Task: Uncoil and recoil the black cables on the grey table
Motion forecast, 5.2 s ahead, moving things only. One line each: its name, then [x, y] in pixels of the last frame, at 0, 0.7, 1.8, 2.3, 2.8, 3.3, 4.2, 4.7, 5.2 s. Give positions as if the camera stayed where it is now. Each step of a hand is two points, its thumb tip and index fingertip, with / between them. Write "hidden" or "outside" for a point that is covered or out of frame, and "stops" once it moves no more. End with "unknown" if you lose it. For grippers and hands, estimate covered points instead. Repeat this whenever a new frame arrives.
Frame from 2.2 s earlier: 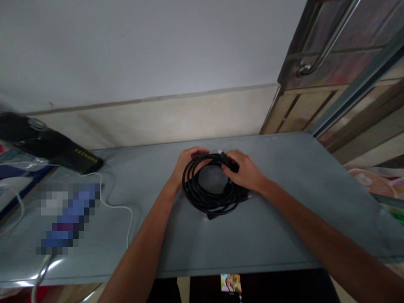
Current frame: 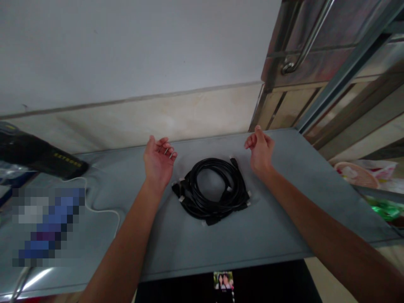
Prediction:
single black HDMI cable: [213, 183] [213, 183] [213, 183] [213, 183] [214, 185] [251, 169] [259, 166] [261, 165] [308, 143]
bundle of coiled black cables: [212, 192] [212, 192] [212, 192] [212, 192] [209, 193] [246, 175] [258, 178] stops
left hand: [154, 133]/[165, 140] [158, 134]/[168, 141] [159, 135]/[170, 140] [159, 136]/[169, 140] [155, 136]/[166, 140] [153, 135]/[163, 141] [154, 215]/[163, 220] [151, 218]/[163, 219] [150, 218]/[164, 217]
right hand: [260, 123]/[255, 144] [255, 126]/[253, 147] [252, 127]/[249, 149] [252, 126]/[249, 148] [206, 247]/[206, 202] [238, 198]/[250, 188] [241, 189]/[254, 185] [255, 180]/[255, 184] [372, 113]/[315, 142]

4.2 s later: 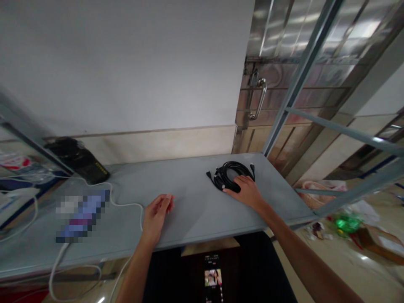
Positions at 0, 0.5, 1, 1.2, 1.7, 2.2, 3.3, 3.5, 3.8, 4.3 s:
single black HDMI cable: [236, 174] [237, 174] [253, 157] [263, 143] [208, 184] [199, 191] [188, 191] [191, 189] [220, 197] [214, 195]
left hand: [173, 195]/[176, 202] [172, 197]/[175, 202] [171, 197]/[176, 202] [170, 197]/[176, 202] [190, 210]/[189, 203] [184, 203]/[186, 207] [148, 195]/[156, 199] [145, 196]/[153, 195] [145, 195]/[153, 194] [150, 195]/[157, 193]
right hand: [225, 189]/[233, 187] [232, 181]/[234, 186] [262, 144]/[255, 156] [278, 130]/[266, 146] [206, 184]/[205, 196] [190, 212]/[193, 208] [213, 196]/[214, 206] unknown

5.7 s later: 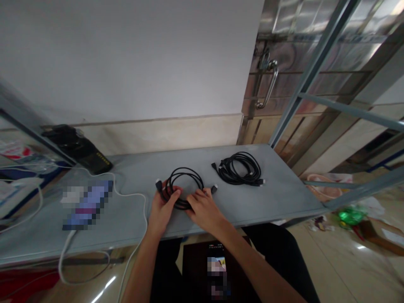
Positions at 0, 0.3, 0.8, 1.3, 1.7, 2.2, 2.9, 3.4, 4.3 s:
left hand: [180, 190]/[175, 184] [172, 187]/[160, 180] [171, 188]/[164, 179] [193, 201]/[193, 199] [195, 202]/[193, 205] [184, 193]/[184, 193] [176, 191]/[177, 190] [181, 192]/[180, 197] [180, 192]/[180, 197]
right hand: [186, 209]/[186, 203] [186, 208]/[186, 201] [184, 210]/[186, 203] [195, 204]/[193, 196] [204, 236]/[201, 231] unknown

